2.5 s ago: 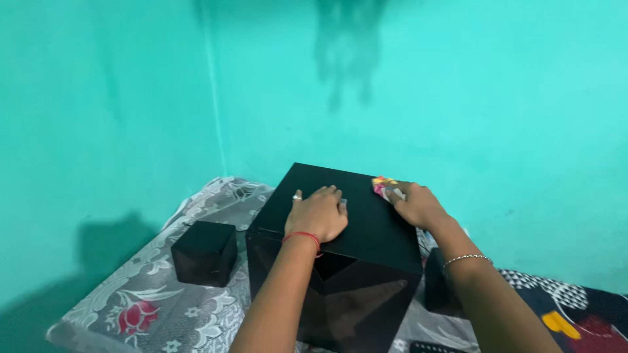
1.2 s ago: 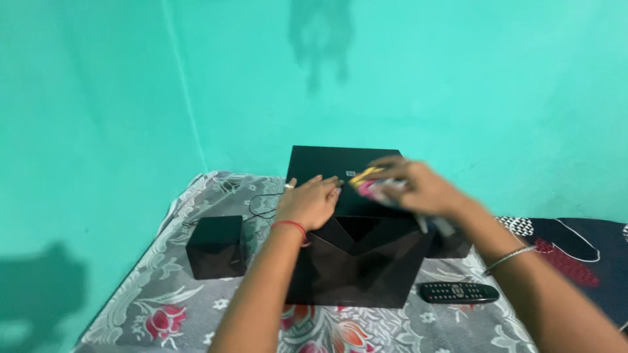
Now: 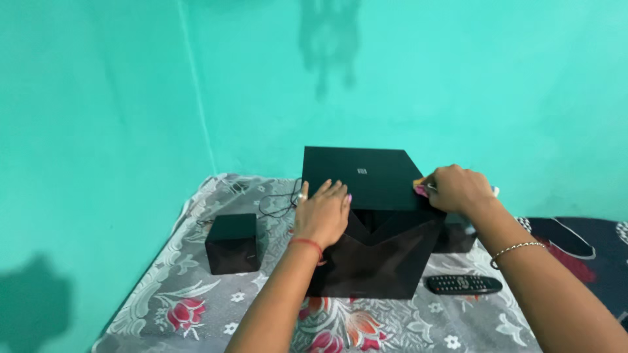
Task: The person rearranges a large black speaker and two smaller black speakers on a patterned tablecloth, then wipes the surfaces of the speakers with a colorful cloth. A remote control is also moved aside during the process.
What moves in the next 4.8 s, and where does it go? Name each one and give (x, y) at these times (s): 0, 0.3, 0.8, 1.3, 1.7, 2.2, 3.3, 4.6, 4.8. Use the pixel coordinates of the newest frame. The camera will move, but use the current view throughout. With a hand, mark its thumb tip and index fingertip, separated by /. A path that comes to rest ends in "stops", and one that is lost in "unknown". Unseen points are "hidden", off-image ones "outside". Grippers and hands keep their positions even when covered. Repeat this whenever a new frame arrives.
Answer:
colorful cloth: (423, 186) (375, 180) (380, 181) (359, 188) (330, 191) (355, 177) (317, 175) (325, 227) (352, 245)
left hand: (347, 197)/(345, 186) (385, 169)/(366, 138) (408, 198)/(402, 179) (374, 202)/(373, 192) (337, 204)/(333, 187) (358, 196)/(365, 187) (318, 187)/(323, 176) (346, 257)/(336, 223) (364, 276)/(352, 237)
right hand: (428, 189)/(423, 183) (384, 165)/(362, 165) (409, 174)/(398, 187) (398, 180)/(401, 175) (397, 186)/(397, 180) (377, 187)/(379, 174) (373, 187)/(382, 172) (365, 193)/(370, 186) (366, 194)/(368, 180)

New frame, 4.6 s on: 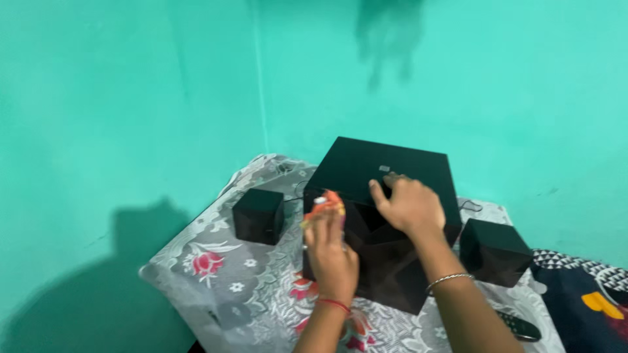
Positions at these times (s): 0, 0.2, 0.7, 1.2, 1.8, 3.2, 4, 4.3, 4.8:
colorful cloth: (325, 207) (347, 230) (317, 237) (312, 215) (319, 206) (348, 216) (374, 230) (373, 240) (377, 229)
left hand: (341, 241)/(335, 205) (353, 263)/(348, 222) (316, 227)/(301, 210) (327, 224)/(296, 204) (330, 228)/(317, 193) (363, 235)/(340, 203) (384, 256)/(370, 216) (378, 260)/(364, 226) (391, 250)/(371, 215)
right hand: (374, 183)/(387, 180) (372, 184)/(382, 172) (346, 233)/(339, 216) (369, 219)/(368, 214) (415, 212)/(418, 198) (414, 210)/(419, 197) (421, 212)/(422, 197) (426, 214)/(425, 200) (451, 214)/(435, 205)

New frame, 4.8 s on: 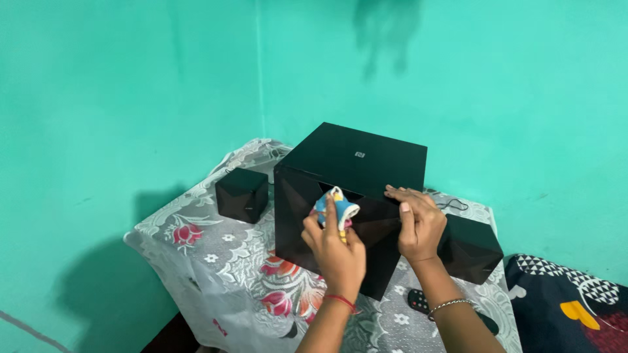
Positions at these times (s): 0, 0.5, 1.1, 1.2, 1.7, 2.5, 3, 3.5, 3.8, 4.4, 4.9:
colorful cloth: (336, 210) (385, 216) (358, 209) (367, 210) (390, 222) (376, 264) (391, 240) (373, 261) (366, 279) (403, 230) (389, 263)
left hand: (347, 231)/(331, 197) (387, 243)/(382, 200) (363, 234)/(352, 193) (369, 237)/(363, 194) (393, 241)/(408, 210) (373, 281)/(391, 253) (388, 260)/(401, 230) (369, 286)/(376, 251) (364, 299)/(376, 270) (393, 247)/(417, 219) (380, 282)/(402, 259)
right hand: (402, 199)/(391, 191) (413, 195)/(394, 188) (431, 192)/(404, 175) (430, 191)/(405, 171) (426, 196)/(401, 174) (421, 197)/(387, 197) (431, 200)/(393, 198) (428, 203)/(393, 198) (427, 204)/(392, 199) (423, 263)/(404, 243) (415, 281)/(393, 270)

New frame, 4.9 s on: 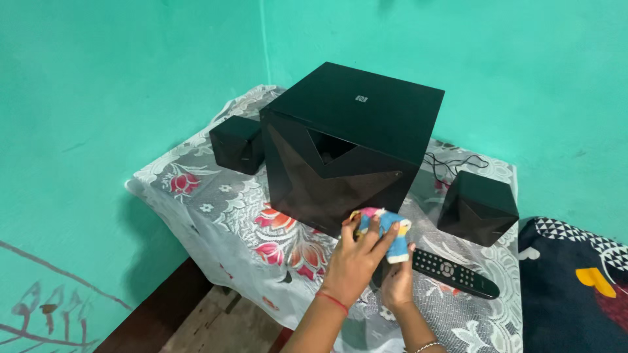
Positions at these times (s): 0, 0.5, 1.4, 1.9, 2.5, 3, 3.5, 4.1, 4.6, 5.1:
colorful cloth: (383, 229) (367, 254) (280, 235) (282, 217) (295, 228) (338, 244) (316, 232) (354, 251) (316, 224) (371, 252)
left hand: (372, 249)/(397, 226) (361, 272)/(382, 253) (285, 240)/(286, 238) (281, 217)/(282, 218) (298, 228)/(293, 224) (341, 253)/(340, 248) (320, 239)/(321, 237) (360, 257)/(357, 248) (327, 239)/(310, 215) (369, 268)/(370, 249)
right hand: (415, 247)/(393, 234) (415, 246)/(393, 231) (355, 257)/(397, 218) (358, 263)/(396, 221) (363, 267)/(394, 224) (364, 260)/(389, 220) (384, 253)/(392, 225) (382, 248)/(391, 221) (388, 237)/(389, 221) (397, 241)/(393, 226)

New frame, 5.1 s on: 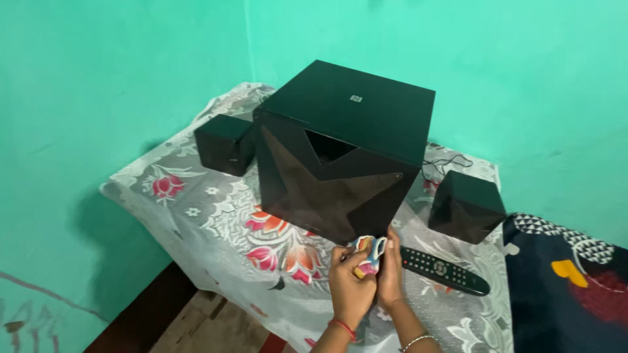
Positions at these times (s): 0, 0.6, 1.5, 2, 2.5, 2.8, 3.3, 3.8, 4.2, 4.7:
colorful cloth: (368, 254) (332, 207) (376, 185) (338, 205) (265, 143) (276, 148) (291, 191) (269, 155) (290, 184) (267, 214)
left hand: (366, 269)/(367, 250) (342, 234)/(347, 202) (378, 217)/(397, 199) (336, 232)/(353, 216) (272, 171)/(269, 135) (281, 172)/(278, 136) (299, 217)/(300, 184) (273, 174)/(266, 143) (295, 212)/(296, 175) (269, 218)/(259, 205)
right hand: (393, 242)/(387, 226) (392, 243)/(385, 225) (436, 180)/(404, 160) (418, 172)/(401, 160) (348, 150)/(352, 136) (337, 145)/(337, 127) (337, 145)/(336, 130) (337, 152)/(347, 130) stops

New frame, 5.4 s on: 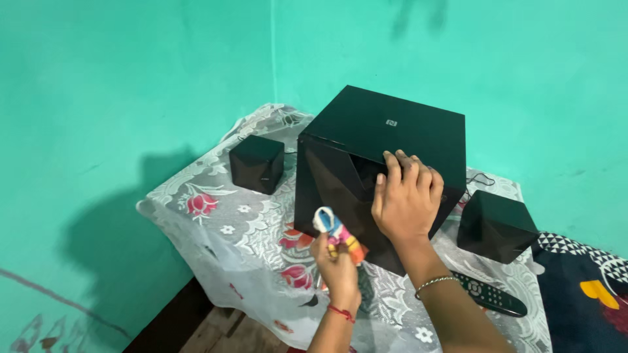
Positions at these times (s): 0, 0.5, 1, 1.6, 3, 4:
colorful cloth: (339, 233) (321, 200) (349, 229) (368, 209) (341, 226) (317, 172)
left hand: (343, 241)/(334, 227) (335, 220)/(326, 187) (358, 257)/(361, 223) (382, 239)/(390, 206) (358, 234)/(336, 210) (331, 201)/(326, 161)
right hand: (382, 175)/(389, 153) (390, 187)/(412, 160) (408, 181)/(414, 161) (410, 181)/(414, 161) (407, 180)/(411, 161) (407, 175)/(410, 164)

